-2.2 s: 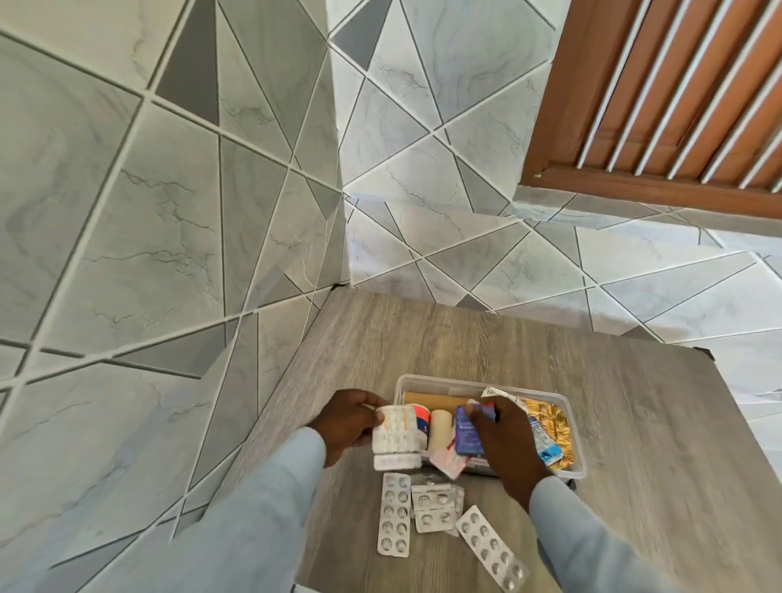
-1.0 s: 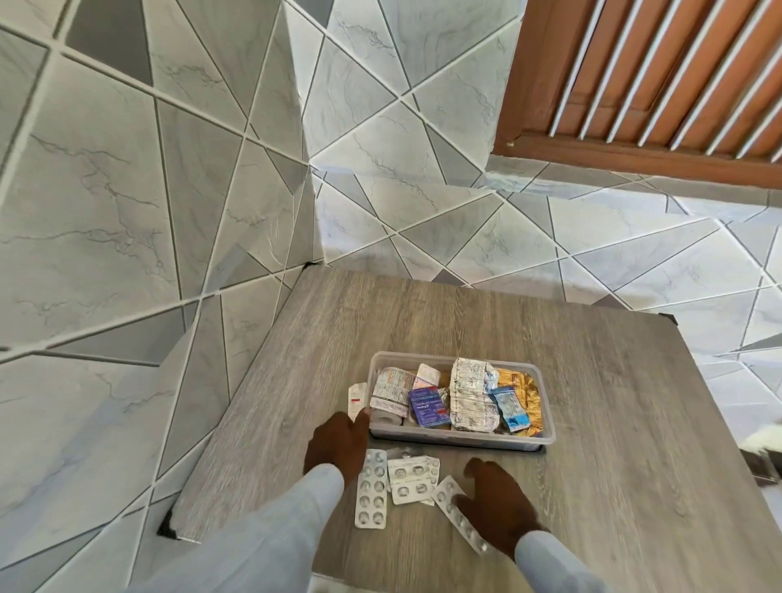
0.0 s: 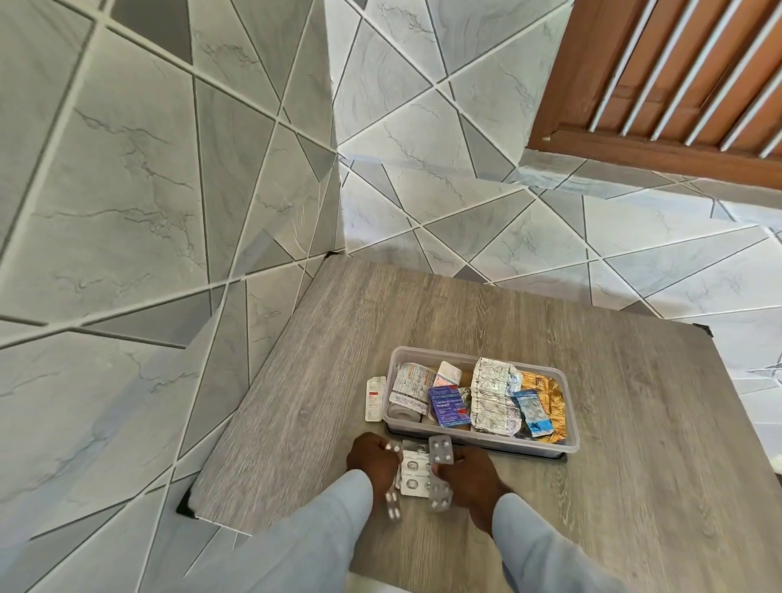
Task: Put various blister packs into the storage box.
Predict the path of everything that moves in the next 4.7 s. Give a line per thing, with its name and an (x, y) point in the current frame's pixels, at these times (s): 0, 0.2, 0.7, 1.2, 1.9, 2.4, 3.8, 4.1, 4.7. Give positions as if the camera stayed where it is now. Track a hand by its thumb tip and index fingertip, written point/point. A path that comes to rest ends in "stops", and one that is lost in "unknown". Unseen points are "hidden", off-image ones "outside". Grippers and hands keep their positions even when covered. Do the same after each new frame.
long white blister pack: (393, 482) (392, 483) (399, 489) (416, 389) (406, 393) (413, 384) (412, 373) stops
long white blister pack: (441, 471) (433, 469) (440, 477) (471, 386) (431, 372) (441, 369) hidden (465, 358) (465, 358)
stack of small white blister packs: (415, 473) (415, 473) (424, 485) (449, 396) (420, 394) (432, 395) (447, 385) stops
orange blister pack with white backing: (375, 399) (375, 399) (375, 399) hidden hidden hidden (369, 377) (352, 327) (494, 356)
left hand: (398, 456)/(394, 447) (403, 459)/(402, 453) (404, 459)/(404, 454) (412, 354)/(422, 354) (414, 377)/(411, 362) (424, 391)/(424, 357) (372, 402)/(381, 363) (350, 340)/(352, 341) (469, 402)/(467, 402)
right hand: (432, 469)/(431, 467) (437, 482)/(428, 473) (441, 478)/(439, 478) (472, 390)/(470, 387) (449, 385)/(461, 367) (444, 392)/(451, 361) (426, 351)/(418, 336) (454, 343)/(442, 333) (492, 388)/(478, 382)

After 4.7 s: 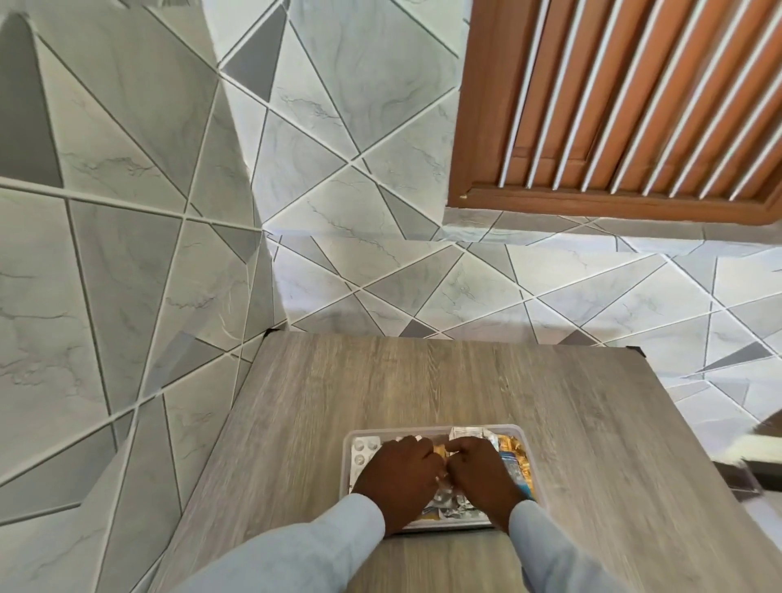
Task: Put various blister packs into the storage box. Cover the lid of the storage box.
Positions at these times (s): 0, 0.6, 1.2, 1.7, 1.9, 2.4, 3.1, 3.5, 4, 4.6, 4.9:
clear plastic storage box: (440, 477) (440, 477) (443, 473) (448, 456) (435, 459) (425, 475) (425, 475) (425, 475) (425, 475) hidden hidden
dark gray box lid: hidden (438, 497) (441, 495) (286, 412) (284, 397) (391, 421) (411, 459) (428, 456) (427, 460) stops
left hand: (430, 490)/(429, 489) (323, 494)/(331, 498) (360, 481)/(368, 489) (221, 356)/(219, 370) (255, 314)/(253, 340) (426, 378)/(411, 369) (316, 434)/(319, 430) (334, 420)/(338, 428) (338, 423)/(338, 435) (427, 467)/(410, 439) (427, 467)/(411, 436)
right hand: (452, 466)/(438, 459) (528, 472)/(525, 473) (532, 457)/(523, 461) (538, 443)/(530, 447) (525, 448)/(517, 452) (431, 366)/(412, 386) (489, 418)/(476, 420) (513, 419)/(505, 436) (516, 425)/(504, 433) (432, 456)/(451, 432) (435, 463)/(451, 429)

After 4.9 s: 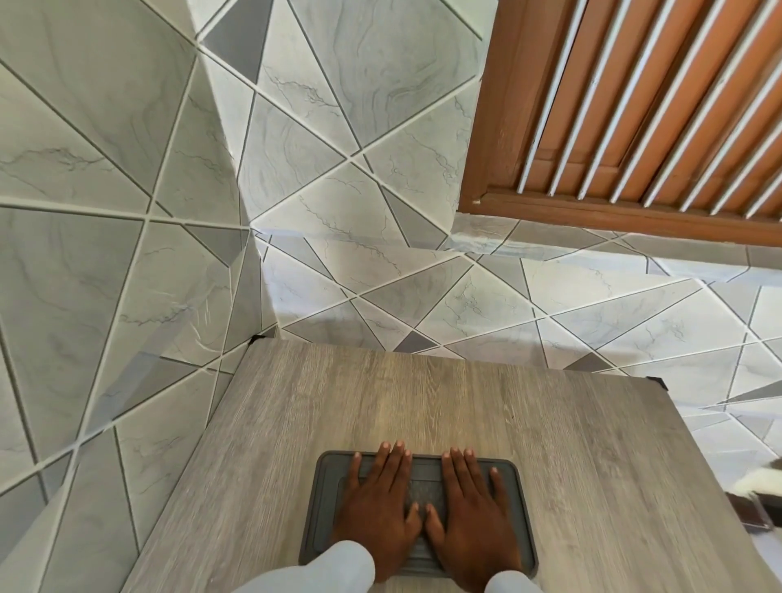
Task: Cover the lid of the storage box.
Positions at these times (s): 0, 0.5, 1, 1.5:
dark gray box lid: (419, 511) (409, 515) (407, 515) (409, 527)
left hand: (417, 521)/(402, 478) (358, 496)/(339, 443) (344, 494)/(329, 444) (352, 512)/(336, 452)
right hand: (427, 515)/(448, 472) (450, 506)/(473, 462) (453, 502)/(490, 455) (459, 527)/(477, 453)

